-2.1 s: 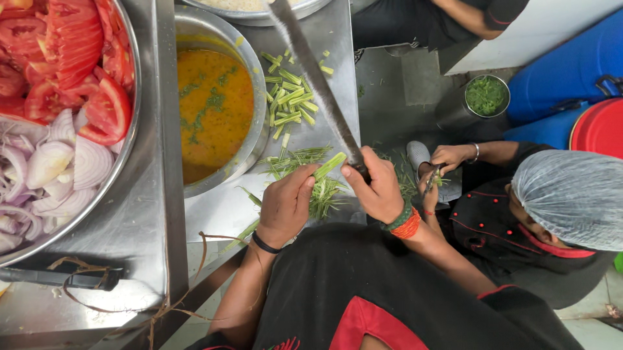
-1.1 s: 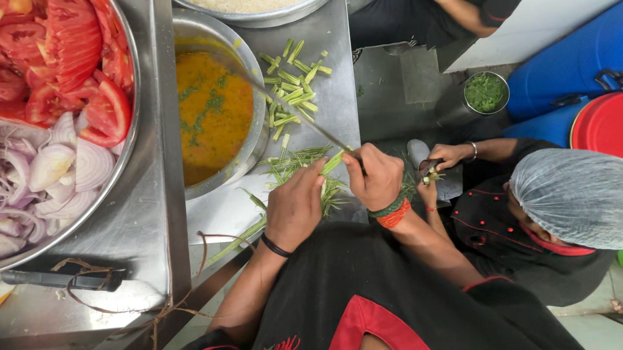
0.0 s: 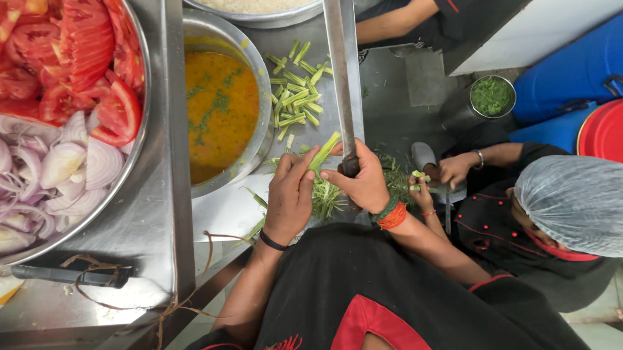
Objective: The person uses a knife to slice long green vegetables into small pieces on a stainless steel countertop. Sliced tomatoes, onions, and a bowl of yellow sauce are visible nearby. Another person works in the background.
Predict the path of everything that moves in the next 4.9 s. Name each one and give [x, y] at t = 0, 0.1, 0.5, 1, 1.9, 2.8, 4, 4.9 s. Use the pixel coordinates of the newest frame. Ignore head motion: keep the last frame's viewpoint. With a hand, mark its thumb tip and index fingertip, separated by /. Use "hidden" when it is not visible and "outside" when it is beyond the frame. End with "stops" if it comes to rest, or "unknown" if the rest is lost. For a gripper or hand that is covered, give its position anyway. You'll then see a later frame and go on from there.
long knife with dark handle: [343, 92] [347, 87] [328, 97] [322, 116] [316, 86] [280, 125] [319, 115] [319, 135]
long green drumstick pod: [290, 194] [290, 194] [290, 194] [281, 188] [284, 199] [276, 202] [284, 202] [285, 204]
left hand: [310, 172]/[317, 147] [313, 173]/[319, 146] [313, 172]/[309, 156] [295, 164]/[292, 153] [313, 174]/[317, 155] [297, 170]/[298, 145] [326, 180]/[327, 166] [328, 183]/[331, 174]
right hand: [323, 174]/[333, 154] [324, 169]/[335, 151] [329, 170]/[331, 165] [329, 173]/[329, 162] [336, 152]/[344, 153] [322, 188]/[337, 181] [333, 167]/[335, 182] [337, 174]/[341, 193]

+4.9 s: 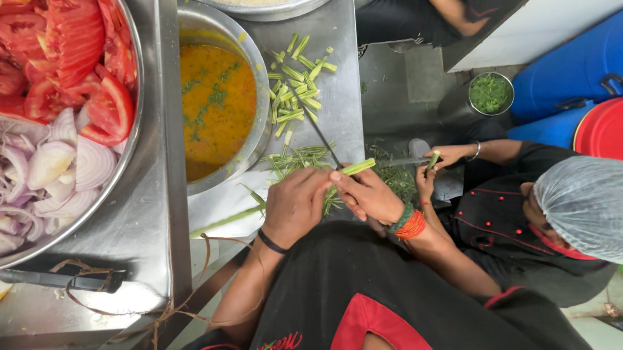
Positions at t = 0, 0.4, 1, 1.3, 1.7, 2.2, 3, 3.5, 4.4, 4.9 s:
long knife with dark handle: [317, 131] [314, 119] [351, 132] [356, 107] [353, 105] [341, 82] [345, 107] [293, 116] [357, 81] [328, 140]
long green drumstick pod: [282, 201] [281, 199] [273, 198] [274, 199] [271, 201] [270, 196] [294, 199] [283, 201] [270, 202] [269, 200]
left hand: [326, 180]/[329, 171] [326, 178]/[325, 165] [330, 188]/[332, 173] [322, 180]/[318, 166] [317, 179]/[308, 171] [317, 180]/[310, 171] [331, 186]/[319, 177] [320, 181]/[311, 172] [308, 184]/[307, 172] [314, 185]/[310, 171]
right hand: [335, 171]/[340, 190] [337, 169]/[339, 190] [348, 170]/[346, 173] [346, 162]/[341, 167] [335, 166]/[330, 167] [343, 146]/[339, 153] [342, 169]/[332, 171] [328, 180]/[329, 173] [332, 93]/[327, 102] [321, 165]/[315, 167]

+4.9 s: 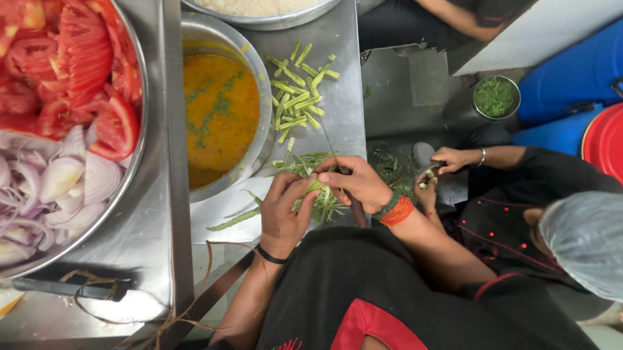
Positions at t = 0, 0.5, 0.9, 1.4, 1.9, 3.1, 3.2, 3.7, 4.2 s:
long knife with dark handle: [331, 146] [355, 109] [345, 115] [333, 143] [345, 90] [304, 155] [308, 153] [300, 148] [289, 142]
long green drumstick pod: [273, 205] [288, 204] [280, 197] [271, 204] [300, 192] [312, 220] [312, 219] [304, 210] [295, 224]
left hand: [317, 191]/[312, 177] [320, 188]/[314, 183] [311, 183]/[301, 176] [291, 188]/[289, 164] [311, 181]/[312, 152] [340, 176]/[335, 183] [343, 173]/[336, 180] [339, 169]/[329, 173] [339, 184]/[335, 177]
right hand: [323, 171]/[318, 173] [327, 168]/[329, 169] [317, 171]/[320, 169] [323, 171]/[328, 167] [355, 162]/[349, 141] [357, 190]/[363, 181] [356, 187]/[364, 179] [353, 183]/[360, 172] [355, 178]/[355, 161]

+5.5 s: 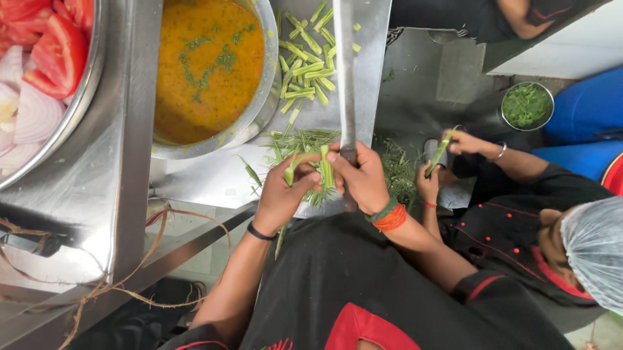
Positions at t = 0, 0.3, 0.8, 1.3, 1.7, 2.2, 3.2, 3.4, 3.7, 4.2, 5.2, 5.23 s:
long knife with dark handle: [346, 87] [342, 92] [287, 93] [270, 104] [254, 159] [289, 106] [312, 91] [314, 93] [284, 96] [269, 115] hidden hidden
long green drumstick pod: [286, 199] [288, 198] [286, 202] [286, 204] [289, 202] [274, 191] [270, 176] [273, 184] [272, 190] [285, 194] stops
short cut drumstick piece: [326, 168] [320, 169] [315, 179] [317, 187] [317, 181] [291, 157] [304, 161] [310, 168] [317, 176] [321, 182] [320, 174] [319, 171]
left hand: [319, 176]/[321, 159] [319, 172]/[319, 159] [311, 179]/[321, 167] [315, 185]/[324, 172] [315, 176]/[321, 167] [293, 156]/[285, 148] [300, 168]/[288, 156] [311, 179]/[301, 172] [315, 182]/[313, 160] [317, 188]/[320, 163] [318, 180]/[317, 158] [315, 176]/[314, 154]
right hand: [330, 159]/[330, 154] [330, 156]/[328, 152] [333, 166]/[335, 171] [321, 174]/[336, 175] [320, 169]/[339, 170] [312, 189]/[328, 176] [322, 171]/[325, 163] [324, 166]/[328, 159] [321, 171]/[338, 167] [320, 172]/[343, 169] [320, 172]/[337, 171] [317, 178]/[336, 176]

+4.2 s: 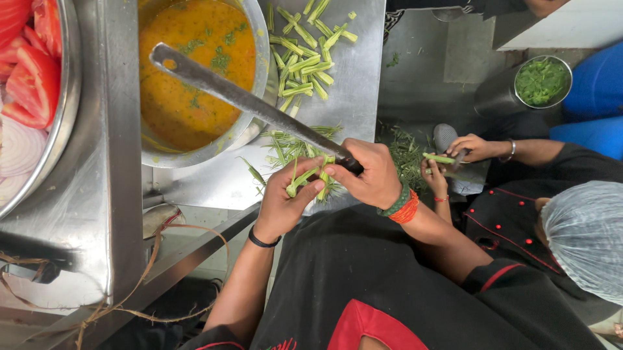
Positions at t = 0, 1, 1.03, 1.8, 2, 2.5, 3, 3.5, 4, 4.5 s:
long knife with dark handle: [268, 114] hidden hidden [314, 96] [307, 99] [326, 108] [345, 67] [265, 106] [329, 109] [295, 113]
long green drumstick pod: [290, 192] [292, 190] [291, 188] [279, 183] [281, 194] [269, 194] [279, 174] [296, 177] [267, 167] [275, 168]
short cut drumstick piece: [325, 178] [324, 170] [323, 167] [309, 158] [314, 161] [292, 156] [315, 132] hidden hidden hidden
left hand: [322, 184]/[323, 158] [322, 176]/[320, 154] [320, 172]/[317, 150] [307, 173]/[299, 168] [307, 173]/[303, 167] [277, 161]/[273, 160] [300, 164]/[287, 158] [310, 180]/[290, 148] [272, 159]/[276, 159] [272, 155]/[279, 154]
right hand: [324, 169]/[347, 163] [323, 169]/[341, 166] [321, 175]/[340, 172] [311, 164]/[309, 144] [314, 164]/[315, 156] [307, 156]/[314, 155] [317, 115]/[324, 122] [297, 172]/[302, 174] [311, 151]/[319, 154] [321, 168]/[320, 146]

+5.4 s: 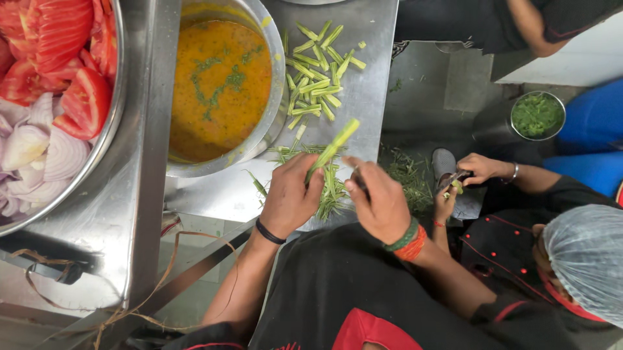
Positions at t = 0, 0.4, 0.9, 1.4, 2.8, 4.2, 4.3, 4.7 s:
long knife with dark handle: [297, 124] [294, 119] [299, 117] [305, 108] [309, 95] [299, 98] [298, 96] [279, 109]
long green drumstick pod: [304, 180] [304, 178] [299, 178] [304, 183] [302, 186] [290, 195] [292, 196] [290, 200]
left hand: [321, 168]/[323, 159] [330, 164]/[321, 172] [327, 155]/[317, 160] [340, 166]/[328, 167] [316, 173]/[316, 179] [320, 185]/[320, 156] [321, 188]/[322, 155] [321, 195]/[321, 162]
right hand: [349, 181]/[349, 158] [345, 177]/[353, 167] [345, 180]/[352, 174] [346, 174]/[354, 169] [324, 188]/[330, 184] [349, 166]/[350, 167] [338, 171]/[350, 173] [328, 174]/[346, 174]

